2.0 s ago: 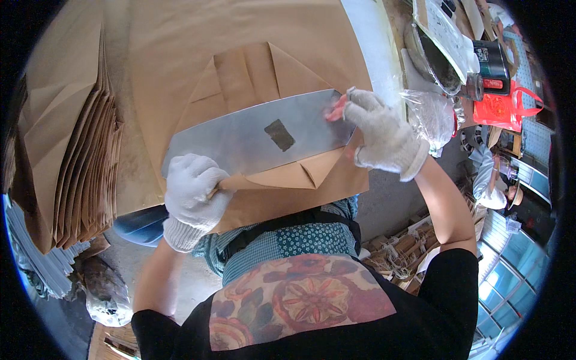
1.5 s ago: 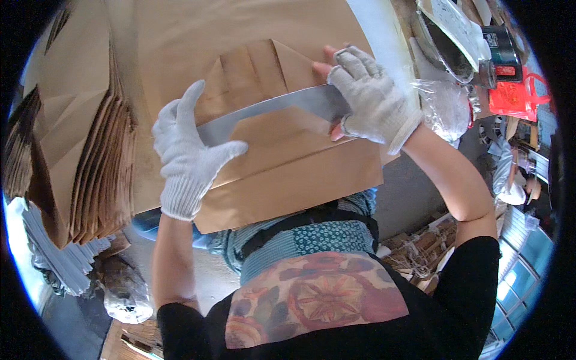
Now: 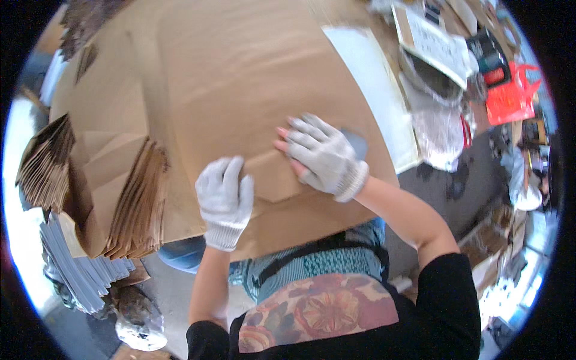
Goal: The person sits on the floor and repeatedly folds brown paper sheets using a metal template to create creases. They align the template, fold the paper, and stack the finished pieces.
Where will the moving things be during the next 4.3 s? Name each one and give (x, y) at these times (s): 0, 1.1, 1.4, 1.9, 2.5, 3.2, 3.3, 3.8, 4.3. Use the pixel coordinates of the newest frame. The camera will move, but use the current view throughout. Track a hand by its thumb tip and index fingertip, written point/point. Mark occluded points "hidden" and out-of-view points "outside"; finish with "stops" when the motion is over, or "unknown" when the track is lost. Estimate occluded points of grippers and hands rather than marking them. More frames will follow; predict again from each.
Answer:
brown paper bag sheet: (275, 117) (76, 147) (106, 121) stops
brown paper bag sheet: hidden (249, 102) (256, 111) (258, 114) (265, 117) (266, 111) (267, 105) (250, 112) (261, 125)
left hand: (246, 178)/(240, 159) (56, 192)/(65, 195) (81, 223)/(79, 224) (207, 203)/(204, 204) (239, 160)/(230, 140) (231, 149)/(225, 137) (235, 141)/(231, 123) (260, 203)/(267, 181) (290, 237)/(283, 225)
right hand: (297, 157)/(287, 143) (377, 87)/(378, 69) (380, 199)/(367, 172) (403, 102)/(401, 98) (363, 105)/(367, 105) (339, 112)/(337, 94) (343, 110)/(344, 93) (325, 164)/(327, 156) (350, 150)/(347, 134)

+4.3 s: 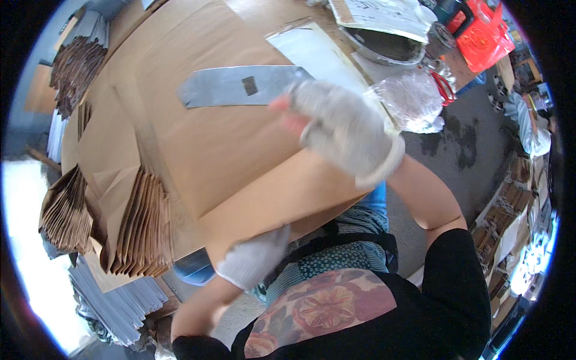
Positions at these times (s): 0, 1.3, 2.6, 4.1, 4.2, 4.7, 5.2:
metal template plate: (243, 86) (243, 86) (243, 86) (265, 179) (266, 177) (262, 176) (298, 146)
brown paper bag sheet: (243, 139) (251, 153) (248, 129) (243, 147) (246, 142) (246, 144) (242, 138)
left hand: (283, 235)/(275, 224) (259, 130)/(247, 130) (252, 144)/(225, 121) (250, 234)/(242, 215) (253, 230)/(250, 213) (256, 217)/(246, 202) (240, 183)/(231, 164)
right hand: (297, 137)/(290, 124) (311, 188)/(292, 159) (301, 226)/(285, 222) (322, 121)/(314, 113) (322, 125)/(313, 115) (334, 170)/(320, 147) (323, 157)/(289, 111)

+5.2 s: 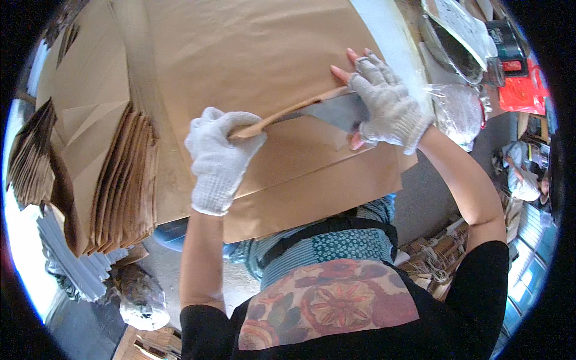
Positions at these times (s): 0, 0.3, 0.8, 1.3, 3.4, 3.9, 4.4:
metal template plate: (331, 112) (345, 130) (289, 24) stops
brown paper bag sheet: (265, 85) (264, 94) (272, 86) (259, 85) (92, 124) stops
left hand: (253, 142)/(247, 115) (255, 152)/(264, 134) (259, 152)/(243, 126) (233, 151)/(225, 130) (204, 144)/(203, 166) (255, 130)/(232, 110) (230, 113)/(220, 105)
right hand: (357, 134)/(337, 70) (355, 142)/(340, 100) (295, 137)/(277, 116) (329, 112)/(312, 96) (386, 66)/(385, 70) (376, 71)/(380, 61) (338, 75)/(336, 56)

